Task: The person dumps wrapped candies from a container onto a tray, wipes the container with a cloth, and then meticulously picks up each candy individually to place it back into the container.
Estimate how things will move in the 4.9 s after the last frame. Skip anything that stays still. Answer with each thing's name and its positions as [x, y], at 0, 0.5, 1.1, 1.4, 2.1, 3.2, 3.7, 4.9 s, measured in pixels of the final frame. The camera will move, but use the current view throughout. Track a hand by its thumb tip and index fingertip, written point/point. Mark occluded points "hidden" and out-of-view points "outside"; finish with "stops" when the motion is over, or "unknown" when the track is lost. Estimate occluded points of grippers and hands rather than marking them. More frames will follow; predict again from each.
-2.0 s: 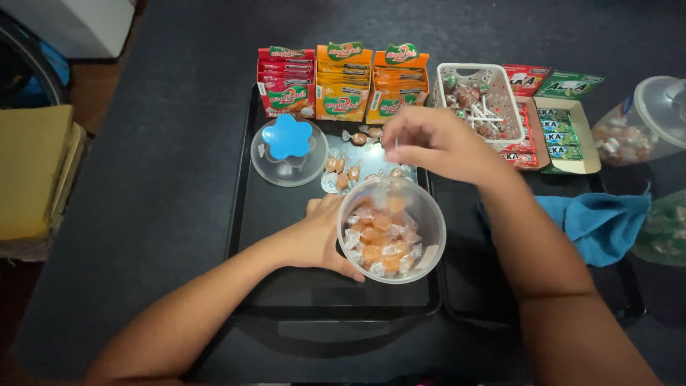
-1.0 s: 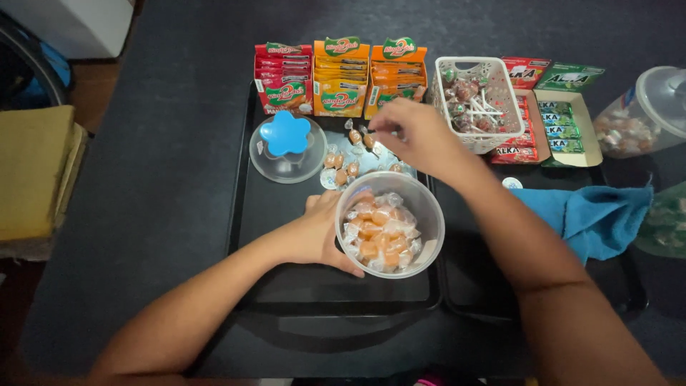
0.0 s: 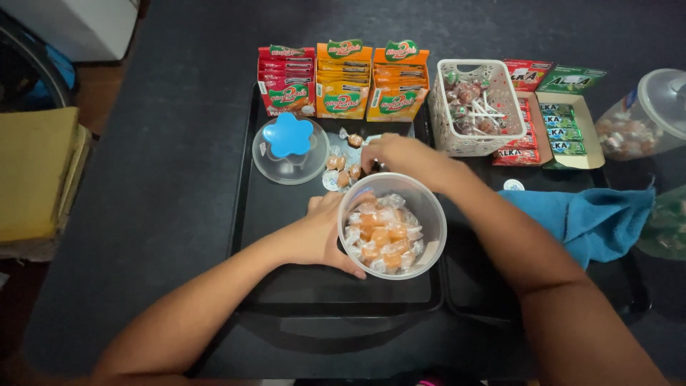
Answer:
wrapped orange candy: [355, 172] [355, 172] [355, 172] [355, 172] [355, 172] [355, 172] [355, 172] [400, 186]
right hand: [375, 185]/[377, 172] [394, 173]/[394, 161] [394, 161]/[390, 148] [401, 172]/[399, 162] [416, 182]/[405, 165] [402, 140]/[397, 134] [415, 154]/[403, 144] [393, 158]/[386, 158]

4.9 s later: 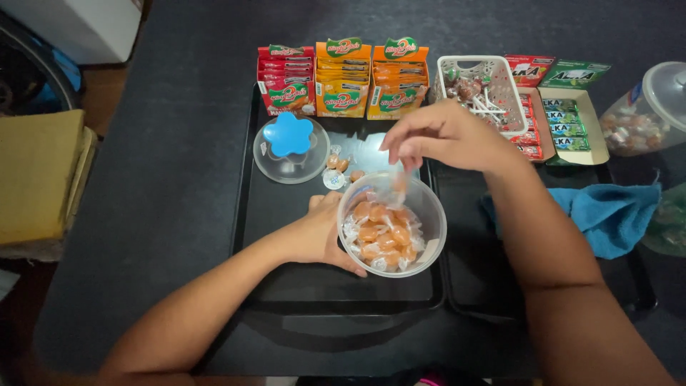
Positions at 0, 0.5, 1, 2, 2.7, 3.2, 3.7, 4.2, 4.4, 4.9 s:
blue cloth: [598, 217] [598, 217] [598, 217] [598, 217] [598, 217] [598, 217] [598, 217] [598, 217] [598, 217] [578, 214]
wrapped orange candy: [357, 176] [356, 174] [383, 162] hidden hidden hidden hidden hidden hidden hidden
wrapped orange candy: [343, 165] [343, 165] [343, 165] [343, 165] [345, 161] [381, 156] [393, 194] hidden hidden hidden
wrapped orange candy: [332, 162] [332, 162] [332, 162] [332, 162] hidden hidden hidden [383, 158] [395, 178] hidden
left hand: [365, 285]/[373, 200] [367, 284]/[371, 201] [367, 285]/[373, 194] [366, 286]/[372, 202] [364, 285]/[370, 202] [367, 286]/[371, 206] [370, 285]/[372, 204] [368, 288]/[372, 201] [368, 284]/[370, 199] [307, 163]/[290, 107]
right hand: [392, 155]/[386, 155] [365, 190]/[352, 180] [395, 146]/[364, 116] [372, 158]/[354, 151] [349, 182]/[337, 174] [387, 166]/[381, 153] [395, 165]/[378, 156] [382, 173]/[379, 166] [404, 178]/[392, 162] [520, 219]/[528, 180]

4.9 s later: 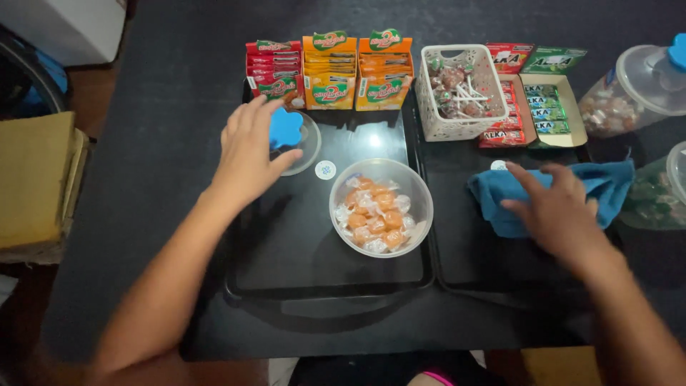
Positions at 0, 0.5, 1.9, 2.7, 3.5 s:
clear lid with blue flower knob: [287, 137] [278, 122] [388, 193] [401, 137] [365, 100]
blue cloth: [557, 195] [527, 199] [431, 203] [489, 69] [382, 200]
left hand: [297, 156]/[279, 102] [251, 97]/[268, 82] [367, 201]/[368, 150] [320, 136]/[366, 130] [336, 159]/[358, 98]
right hand: [505, 203]/[512, 165] [532, 214]/[526, 190] [386, 223]/[379, 189] [488, 131]/[487, 59] [354, 234]/[360, 184]

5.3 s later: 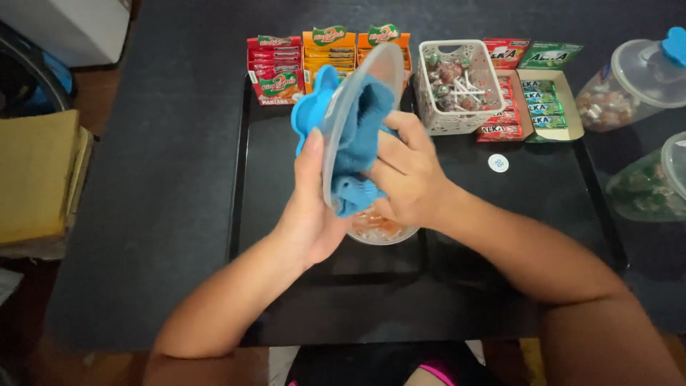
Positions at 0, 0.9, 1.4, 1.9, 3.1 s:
clear plastic container: [382, 220] [382, 220] [382, 220] [384, 202] [202, 94]
clear lid with blue flower knob: [348, 120] [346, 89] [365, 119] [386, 186] [178, 65]
blue cloth: [362, 145] [412, 83] [401, 160] [467, 154] [480, 193]
left hand: [318, 138]/[371, 121] [357, 153]/[288, 58] [397, 201]/[363, 94] [389, 221]/[380, 146] [216, 120]/[134, 60]
right hand: [373, 177]/[357, 161] [407, 143]/[399, 123] [411, 183]/[422, 171] [455, 177]/[468, 149] [446, 231]/[451, 183]

